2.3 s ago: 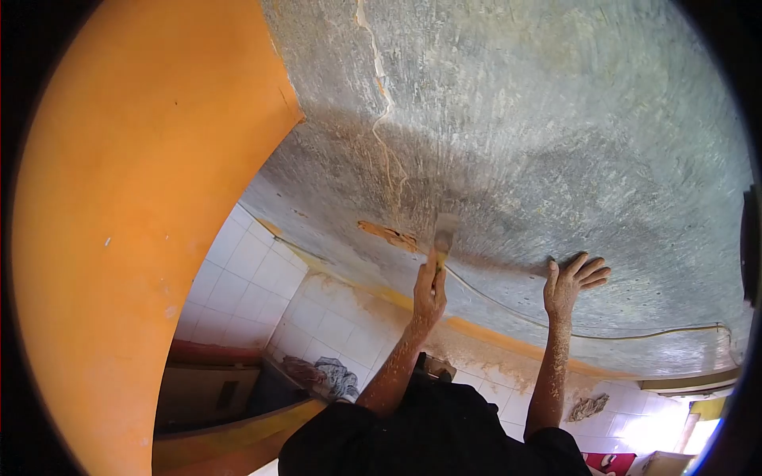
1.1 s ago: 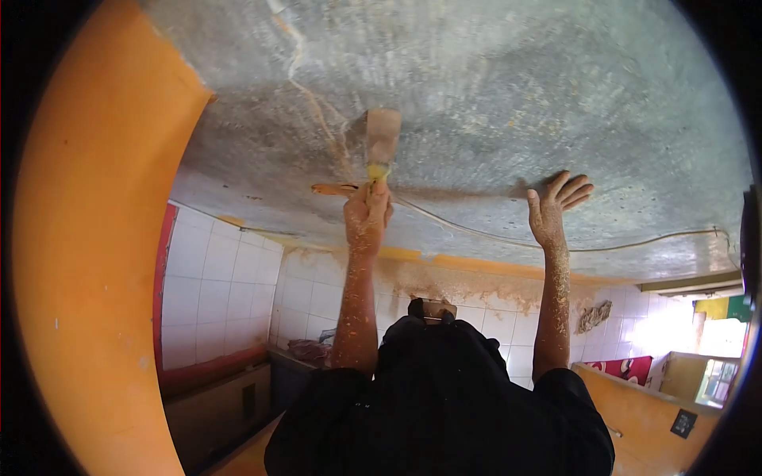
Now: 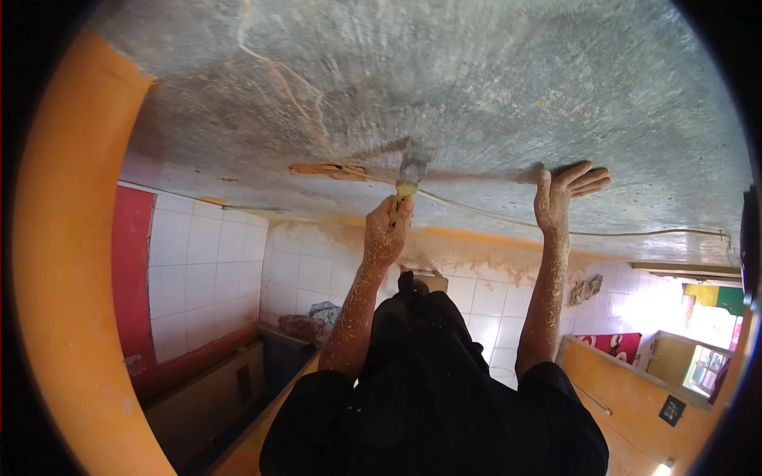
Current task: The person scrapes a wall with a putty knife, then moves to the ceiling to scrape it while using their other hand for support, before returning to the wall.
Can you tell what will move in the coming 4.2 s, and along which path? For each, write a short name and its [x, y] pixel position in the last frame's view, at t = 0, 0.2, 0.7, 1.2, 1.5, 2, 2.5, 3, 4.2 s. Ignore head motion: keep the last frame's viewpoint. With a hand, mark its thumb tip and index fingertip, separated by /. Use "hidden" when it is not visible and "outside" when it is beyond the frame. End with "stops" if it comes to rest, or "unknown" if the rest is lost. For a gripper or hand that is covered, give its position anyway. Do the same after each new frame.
putty knife with yellow handle: [408, 182] [425, 167] [416, 236] [400, 207] [387, 208] [348, 218] [304, 210] [305, 210] [296, 207]
left hand: [410, 199]/[406, 212] [426, 191]/[423, 203] [417, 243]/[411, 248] [403, 215]/[401, 218] [391, 217]/[392, 219] [351, 225]/[357, 225] [302, 217]/[309, 220] [301, 214]/[308, 218] [295, 213]/[302, 216]
right hand: [541, 173]/[592, 163] [541, 177]/[588, 164] [463, 254]/[466, 239] [438, 225]/[439, 215] [430, 217]/[432, 210] [424, 218]/[434, 209] [379, 200]/[399, 193] [378, 202]/[400, 194] [371, 201]/[396, 196]

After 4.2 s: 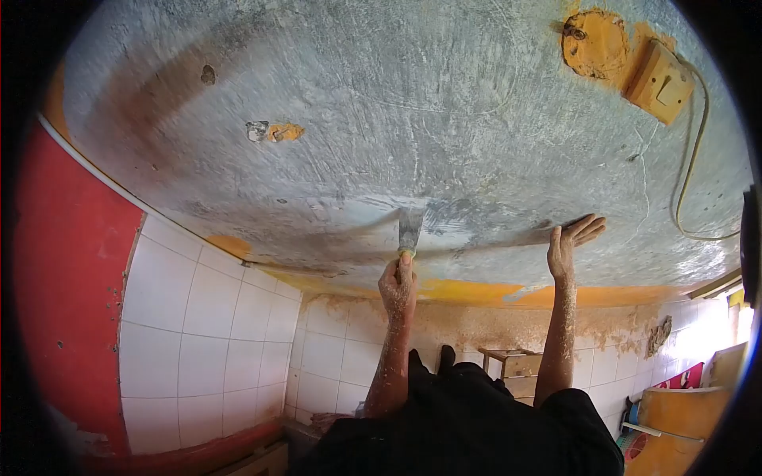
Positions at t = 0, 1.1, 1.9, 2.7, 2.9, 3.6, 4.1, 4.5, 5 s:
putty knife with yellow handle: [407, 244] [451, 240] [448, 247] [415, 247] [429, 252] [375, 232] [419, 234] hidden [437, 254]
left hand: [406, 256]/[414, 264] [450, 257]/[446, 266] [444, 259]/[451, 271] [415, 257]/[432, 264] [416, 260]/[437, 265] [400, 258]/[410, 258] [419, 241]/[426, 249] unknown

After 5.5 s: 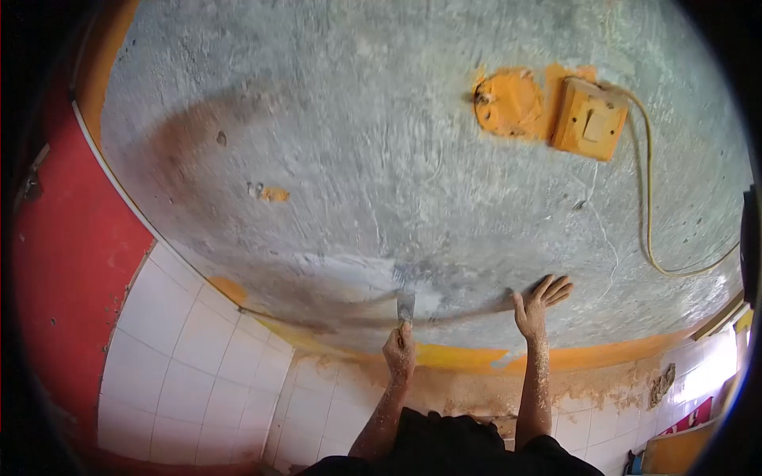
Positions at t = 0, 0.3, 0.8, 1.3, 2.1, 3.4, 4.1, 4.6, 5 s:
putty knife with yellow handle: [405, 317] [405, 319] [405, 324] [401, 332] [384, 322] [444, 328] [446, 329] [446, 322] [450, 327]
left hand: [406, 327]/[408, 341] [406, 327]/[407, 341] [409, 332]/[405, 338] [405, 340]/[411, 350] [388, 326]/[405, 332] [368, 299]/[365, 294] [312, 235]/[304, 227] stops

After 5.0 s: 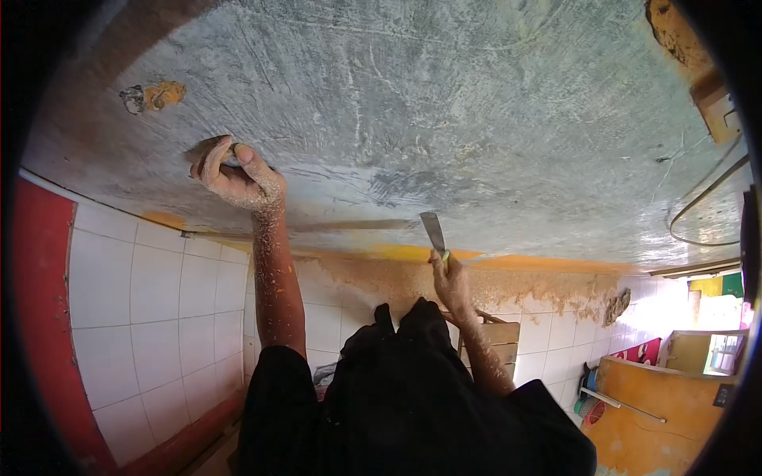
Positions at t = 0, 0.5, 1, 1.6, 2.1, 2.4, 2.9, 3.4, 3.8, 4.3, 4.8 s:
putty knife with yellow handle: [438, 244] [439, 246] [406, 237] [412, 248] [408, 242] [412, 242] [398, 225] [409, 218] [428, 234] [507, 231] [477, 204]
left hand: [243, 146]/[223, 138] [246, 153]/[228, 144] [242, 156]/[229, 149] [240, 158]/[234, 149] [239, 157]/[234, 148] [237, 159]/[236, 151] stops
right hand: [434, 254]/[435, 261] [431, 253]/[430, 258] [402, 250]/[405, 249] [405, 251]/[405, 261] [403, 250]/[401, 262] [406, 250]/[404, 259] [399, 238]/[401, 249] [408, 230]/[408, 235] [426, 242]/[424, 258] [499, 241]/[489, 261] [477, 228]/[466, 259]

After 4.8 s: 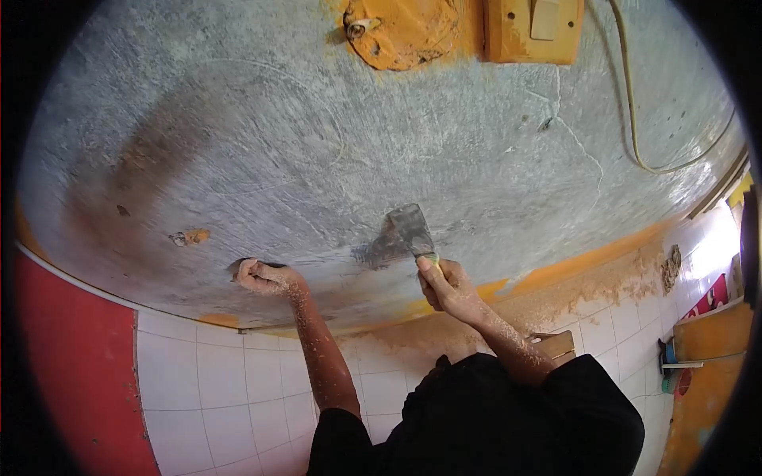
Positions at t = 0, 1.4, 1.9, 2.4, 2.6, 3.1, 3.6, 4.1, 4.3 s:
putty knife with yellow handle: [421, 245] [433, 295] [388, 283] [402, 283] [414, 285] [438, 286] [439, 285] [438, 283] [410, 277]
left hand: [254, 266]/[256, 261] [257, 266]/[257, 262] [258, 266]/[259, 263] [259, 266]/[259, 262] [260, 266]/[259, 262] [259, 266]/[257, 261] [259, 266]/[258, 261] [263, 264]/[262, 260] [271, 269]/[264, 263]
right hand: [425, 263]/[431, 290] [429, 303]/[433, 316] [385, 297]/[390, 301] [399, 293]/[409, 302] [416, 295]/[427, 299] [431, 295]/[441, 300] [434, 296]/[442, 300] [431, 293]/[441, 296] [418, 288]/[432, 290]

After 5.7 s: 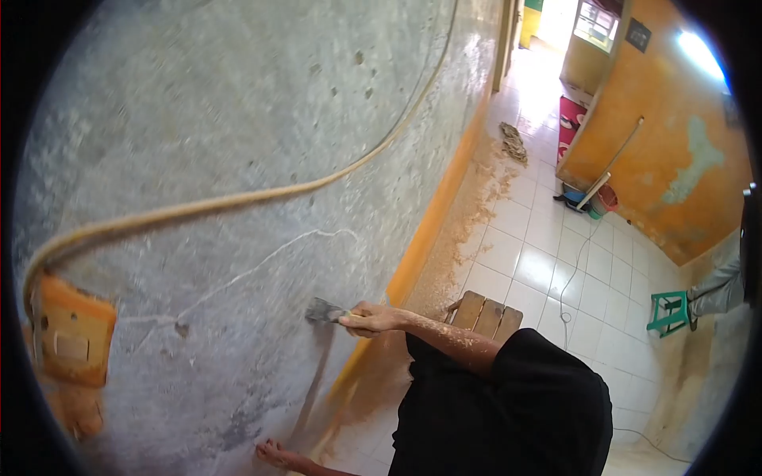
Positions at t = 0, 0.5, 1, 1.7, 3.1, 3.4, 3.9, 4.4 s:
putty knife with yellow handle: [335, 313] [364, 240] [425, 176] [451, 99] [480, 70] [485, 71] [489, 78] [491, 75]
left hand: [262, 448]/[258, 444] [298, 399]/[306, 395] [379, 290]/[387, 291] [451, 171]/[446, 173] [486, 71]/[485, 76] [491, 71]/[491, 78] [493, 77]/[494, 84] [494, 74]/[491, 79]
right hand: [341, 319]/[361, 334] [374, 244]/[382, 269] [431, 177]/[437, 193] [458, 96]/[446, 113] [504, 15]/[500, 10] [498, 8]/[496, 0] [493, 12]/[487, 6] [493, 11]/[487, 6]

